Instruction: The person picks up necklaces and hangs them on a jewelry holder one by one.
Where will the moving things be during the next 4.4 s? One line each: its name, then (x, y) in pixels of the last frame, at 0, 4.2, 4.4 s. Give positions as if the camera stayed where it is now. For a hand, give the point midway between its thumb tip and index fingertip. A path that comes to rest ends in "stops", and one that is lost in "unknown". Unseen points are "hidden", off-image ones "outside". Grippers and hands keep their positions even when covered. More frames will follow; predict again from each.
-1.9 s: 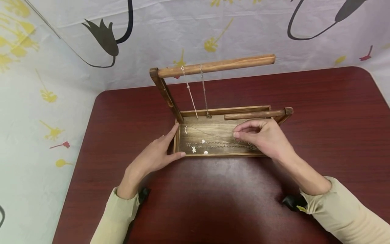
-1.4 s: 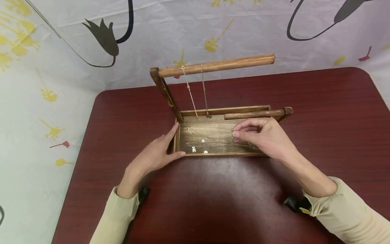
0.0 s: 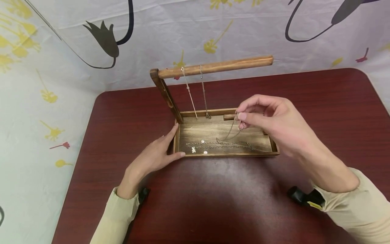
thin necklace with curved pendant: (231, 131) hidden (284, 65)

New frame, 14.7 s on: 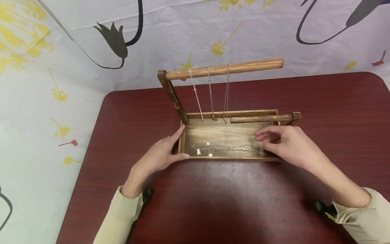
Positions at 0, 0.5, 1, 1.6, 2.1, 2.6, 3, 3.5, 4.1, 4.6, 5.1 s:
link chain necklace with white charms: (225, 148) (225, 148) (225, 148) (225, 148) (225, 148) (225, 147) (226, 148) (228, 149) (233, 149) (247, 146) (254, 144)
right hand: (259, 141) (258, 142) (256, 144) (256, 146) (255, 147) (253, 143) (252, 142) (251, 142) (252, 143) (264, 137) (274, 132)

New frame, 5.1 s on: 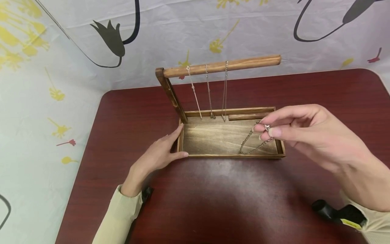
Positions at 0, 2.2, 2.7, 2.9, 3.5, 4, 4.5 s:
link chain necklace with white charms: (252, 141) hidden hidden hidden (313, 80) (291, 80) (273, 82)

